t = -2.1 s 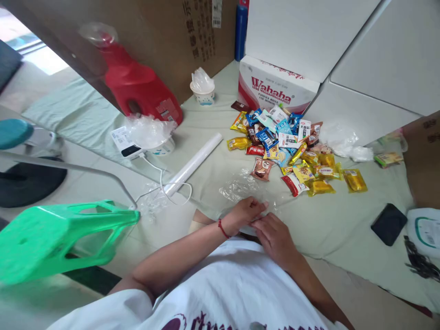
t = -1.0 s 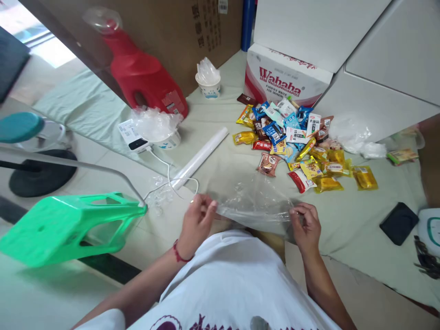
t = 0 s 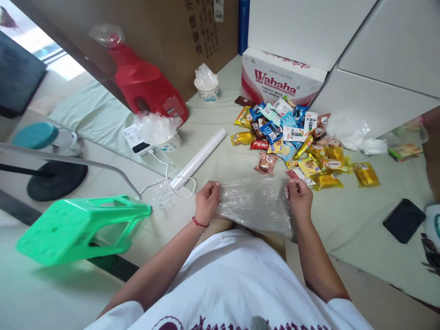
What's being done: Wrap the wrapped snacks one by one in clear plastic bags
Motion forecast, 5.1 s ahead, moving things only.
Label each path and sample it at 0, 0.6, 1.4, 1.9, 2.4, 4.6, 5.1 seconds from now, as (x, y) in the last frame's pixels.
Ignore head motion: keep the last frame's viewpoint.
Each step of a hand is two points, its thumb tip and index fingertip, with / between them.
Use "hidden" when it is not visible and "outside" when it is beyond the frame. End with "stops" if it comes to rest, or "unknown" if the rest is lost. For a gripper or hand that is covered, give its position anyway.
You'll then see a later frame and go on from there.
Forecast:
clear plastic bag: (254, 204) (262, 206) (272, 203) (265, 195) (269, 203) (258, 195) (256, 196)
white snack packet: (310, 122) (310, 122) (310, 122) (310, 122) (310, 122) (311, 112) hidden
left hand: (221, 184)/(221, 191) (254, 210)/(255, 200) (239, 171)/(238, 179) (238, 160)/(236, 160) (253, 195)/(261, 195) (246, 182)/(249, 169) (245, 182)/(248, 169)
right hand: (289, 181)/(285, 184) (287, 182)/(286, 188) (319, 179)/(319, 176) (238, 242)/(229, 225) (227, 223)/(225, 214) (304, 124)/(309, 118) (297, 142)/(297, 134)

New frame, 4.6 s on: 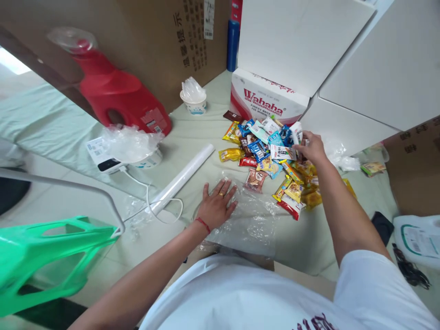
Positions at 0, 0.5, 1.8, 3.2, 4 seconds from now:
clear plastic bag: (247, 216) (246, 218) (239, 218) (231, 224) (233, 210)
white snack packet: (296, 134) hidden (228, 218) (235, 212) (237, 212)
left hand: (235, 203)/(238, 188) (234, 203)/(237, 188) (224, 200)/(232, 189) (203, 199)/(213, 188) (201, 213)/(207, 214)
right hand: (290, 144)/(294, 138) (284, 160)/(283, 152) (241, 227)/(236, 206) (252, 210)/(255, 189) (269, 223)/(265, 221)

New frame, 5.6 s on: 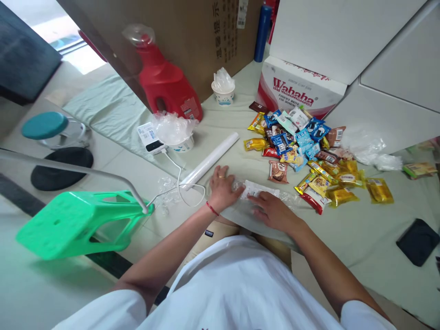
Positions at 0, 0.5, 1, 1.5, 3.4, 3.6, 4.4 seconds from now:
clear plastic bag: (263, 192) (260, 192) (260, 195) (262, 186) (420, 171) stops
white snack packet: (260, 191) (259, 189) (261, 196) (264, 187) (420, 171) stops
clear plastic bag: hidden hidden hidden hidden hidden (367, 141) (274, 193)
left hand: (236, 181)/(234, 180) (252, 188)/(256, 191) (254, 189)/(248, 186) (272, 211)/(275, 211) (241, 193)/(244, 193) (240, 193)/(243, 194) (264, 188)/(257, 191)
right hand: (253, 211)/(247, 198) (260, 207)/(251, 199) (281, 203)/(279, 202) (284, 198)/(274, 195) unknown

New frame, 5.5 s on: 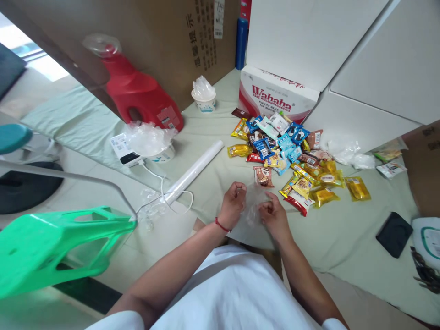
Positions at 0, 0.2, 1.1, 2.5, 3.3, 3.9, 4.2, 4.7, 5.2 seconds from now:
clear plastic bag: (253, 204) (256, 200) (250, 206) (251, 215) (258, 213) stops
left hand: (247, 185)/(243, 190) (233, 179)/(228, 184) (232, 182)/(228, 188) (200, 208)/(202, 206) (241, 207)/(238, 184) (226, 228)/(236, 188) stops
right hand: (259, 205)/(264, 194) (290, 207)/(291, 203) (269, 204)/(269, 206) (222, 233)/(218, 215) (276, 224)/(268, 217) (300, 157)/(299, 153) (297, 158)/(292, 149) (296, 159)/(294, 151) unknown

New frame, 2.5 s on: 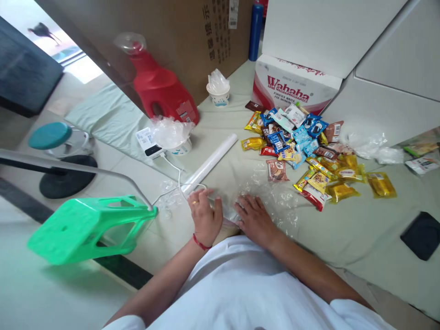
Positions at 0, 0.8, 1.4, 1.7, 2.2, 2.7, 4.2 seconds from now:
light blue snack packet: (302, 138) (302, 138) (302, 138) (302, 138) (302, 138) hidden (264, 200)
left hand: (217, 197)/(218, 195) (254, 199)/(251, 176) (239, 218)/(249, 180) (238, 216)/(250, 181) (238, 217)/(250, 182) (238, 217)/(249, 181) (236, 216)/(244, 180)
right hand: (236, 222)/(232, 206) (290, 216)/(282, 210) (316, 151)/(315, 147) (313, 152)/(308, 143) (311, 153)/(309, 144) unknown

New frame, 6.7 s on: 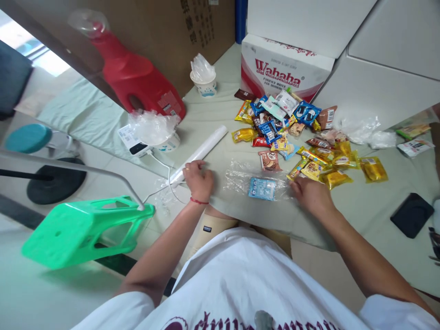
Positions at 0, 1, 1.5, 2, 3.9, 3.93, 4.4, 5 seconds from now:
clear plastic bag: (253, 183) (258, 189) (255, 191) (259, 193) (407, 173) (412, 172) (396, 137) hidden
light blue snack packet: (262, 189) (255, 192) (254, 192) (257, 191) (406, 173) (412, 173) (394, 137) hidden
left hand: (206, 172)/(206, 165) (239, 190)/(249, 191) (242, 183)/(246, 174) (230, 186)/(231, 176) (246, 189)/(248, 185) (241, 187)/(243, 184) stops
right hand: (292, 181)/(295, 185) (262, 197)/(256, 198) (263, 195)/(253, 182) (256, 208)/(248, 198) (401, 184)/(398, 179) (406, 182)/(405, 178) (403, 134)/(399, 136) (386, 119)/(380, 119)

